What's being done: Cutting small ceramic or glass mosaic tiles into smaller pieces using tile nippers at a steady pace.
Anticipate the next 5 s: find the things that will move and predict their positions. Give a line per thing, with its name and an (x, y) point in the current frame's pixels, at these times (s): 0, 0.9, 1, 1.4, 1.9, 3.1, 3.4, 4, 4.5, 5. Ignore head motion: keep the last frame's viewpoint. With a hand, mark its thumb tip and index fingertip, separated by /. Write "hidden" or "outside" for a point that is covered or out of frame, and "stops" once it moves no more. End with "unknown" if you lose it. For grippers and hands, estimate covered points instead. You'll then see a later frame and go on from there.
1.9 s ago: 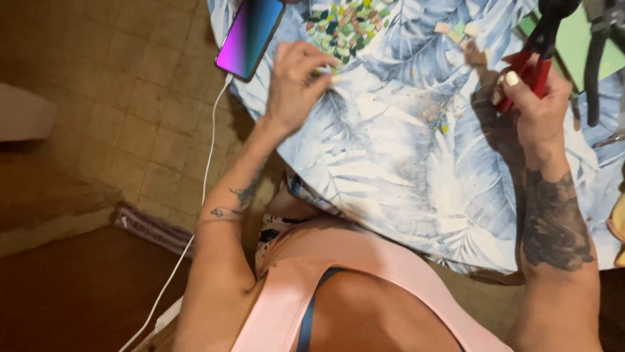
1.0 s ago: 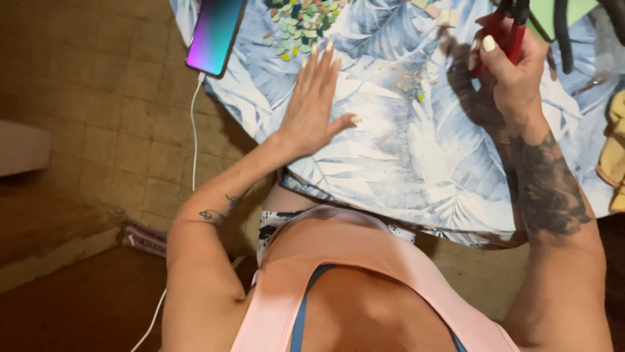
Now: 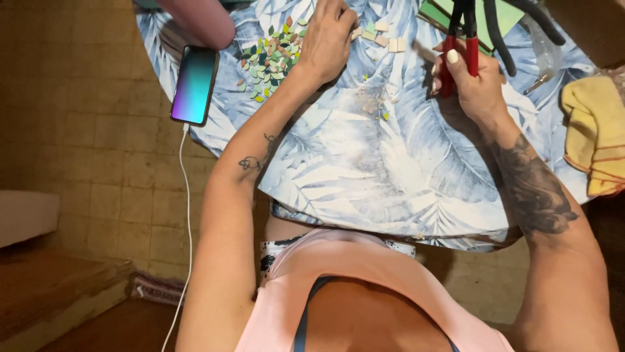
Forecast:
red-handled tile nippers: (462, 41) (438, 30) (440, 32) (440, 41) (440, 39) (420, 52) (416, 59) (418, 63) (412, 68) (412, 66)
small pale green mosaic tile: (356, 32) (379, 53) (388, 60) (379, 60) (284, 96) (379, 27) (377, 33) (380, 39) (371, 49) (370, 46)
left hand: (346, 26)/(349, 25) (371, 55)/(377, 46) (385, 60)/(387, 59) (370, 60)/(370, 59) (281, 111)/(280, 90) (369, 30)/(371, 13) (367, 35)/(369, 23) (373, 39)/(375, 31) (362, 44)/(365, 59) (363, 43)/(363, 54)
right hand: (450, 53)/(436, 54) (425, 42)/(415, 39) (426, 42)/(419, 42) (437, 53)/(433, 67) (429, 57)/(427, 56) (429, 72)/(430, 52) (422, 78)/(423, 53) (423, 81)/(425, 57) (422, 89)/(422, 63) (427, 84)/(421, 67)

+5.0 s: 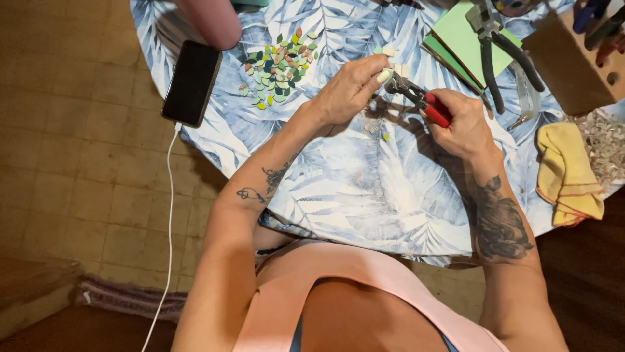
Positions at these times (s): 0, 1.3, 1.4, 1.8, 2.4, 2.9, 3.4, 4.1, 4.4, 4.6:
red-handled tile nippers: (420, 98) (419, 103) (420, 105) (419, 106) (419, 103) (416, 106) (420, 101) (418, 104) (414, 106) (412, 108)
small pale green mosaic tile: (389, 76) (391, 84) (392, 86) (390, 90) (390, 86) (386, 92) (393, 84) (387, 88) (376, 91) (373, 97)
left hand: (386, 74)/(381, 83) (387, 79)/(392, 81) (388, 81)/(377, 92) (386, 86)/(375, 93) (387, 80)/(383, 90) (383, 88)/(385, 92) (388, 79)/(385, 88) (385, 81)/(364, 93) (375, 79)/(367, 87) (376, 87)/(363, 91)
right hand: (432, 116)/(428, 100) (424, 121)/(428, 95) (425, 122)/(426, 97) (427, 124)/(427, 99) (425, 125)/(429, 98) (423, 128)/(426, 98) (427, 124)/(429, 98) (425, 121)/(427, 92) (421, 126)/(419, 97) (419, 129)/(416, 98)

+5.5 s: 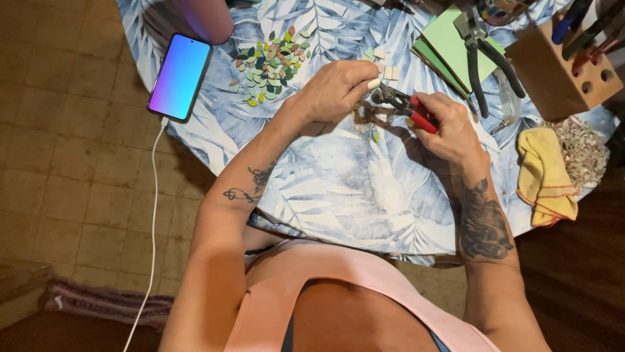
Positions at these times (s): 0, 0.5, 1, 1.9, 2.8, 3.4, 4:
left hand: (374, 82)/(362, 89) (370, 84)/(361, 90) (367, 81)/(366, 86) (376, 78)/(374, 86) (376, 80)/(379, 83) (379, 79)/(373, 85) (377, 80)/(371, 87)
right hand: (412, 125)/(413, 96) (416, 124)/(414, 100) (411, 121)/(413, 99) (415, 122)/(416, 97) (417, 119)/(419, 97) (415, 120)/(417, 98) (422, 123)/(417, 109)

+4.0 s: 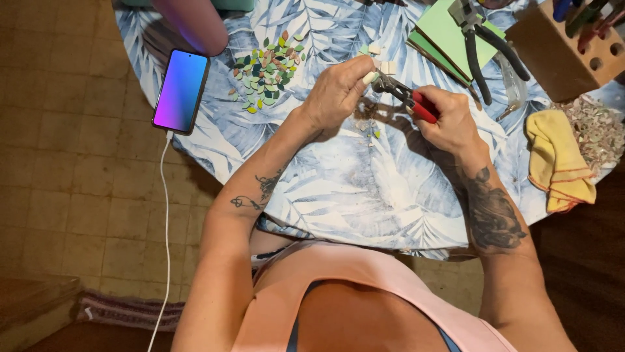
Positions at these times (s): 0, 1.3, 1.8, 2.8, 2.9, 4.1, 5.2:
right hand: (420, 116)/(415, 101) (409, 116)/(411, 89) (418, 115)/(416, 89) (415, 115)/(416, 90) (415, 116)/(416, 90) (418, 115)/(416, 94) (413, 121)/(414, 88)

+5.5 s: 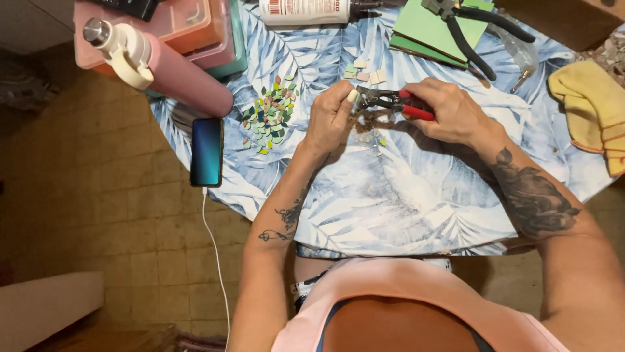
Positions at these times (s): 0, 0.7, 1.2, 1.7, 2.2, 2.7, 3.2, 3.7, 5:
red-handled tile nippers: (395, 102) (396, 104) (396, 105) (396, 107) (399, 110) (405, 89) (402, 90) (402, 92) (399, 95)
small pale green mosaic tile: (356, 98) (356, 104) (354, 104) (355, 108) (356, 110) (345, 93) (345, 91) (353, 99) (354, 93)
left hand: (352, 93)/(353, 106) (353, 99)/(347, 110) (349, 100)/(346, 111) (351, 107)/(347, 114) (352, 109)/(352, 116) (336, 91)/(350, 108) (322, 89)/(351, 104) (354, 100)/(339, 109) (345, 94)/(341, 86)
right hand: (412, 120)/(404, 91) (416, 123)/(402, 91) (416, 121)/(408, 100) (415, 126)/(402, 95) (418, 124)/(408, 106) (416, 113)/(408, 90) (412, 113)/(406, 91) (414, 114)/(407, 90) (407, 113)/(404, 86)

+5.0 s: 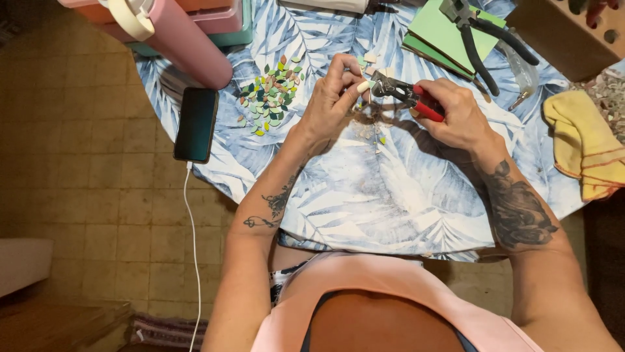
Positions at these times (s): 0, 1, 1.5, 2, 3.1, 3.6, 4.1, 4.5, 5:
red-handled tile nippers: (409, 96) (410, 98) (409, 97) (413, 84) (433, 69) (432, 71) (415, 85) (407, 99) (409, 103)
small pale green mosaic tile: (372, 85) (372, 87) (369, 88) (292, 69) hidden hidden hidden hidden hidden
small pale green mosaic tile: (361, 61) (361, 61) (361, 61) (361, 61) (361, 64) (363, 63) (368, 71) (368, 80) (377, 87)
left hand: (363, 84)/(359, 76) (366, 87)/(368, 82) (363, 88)/(366, 89) (286, 69)/(286, 72) (356, 60)/(353, 60) (358, 63)/(359, 64) (359, 72)/(364, 66) (361, 79)/(364, 71) (364, 85)/(368, 77)
right hand: (414, 115)/(415, 87) (416, 115)/(415, 90) (418, 115)/(415, 91) (415, 101)/(418, 85) (426, 93)/(424, 83) (424, 93)/(421, 85) (420, 106)/(420, 89) (415, 116)/(417, 90) (417, 121)/(418, 93)

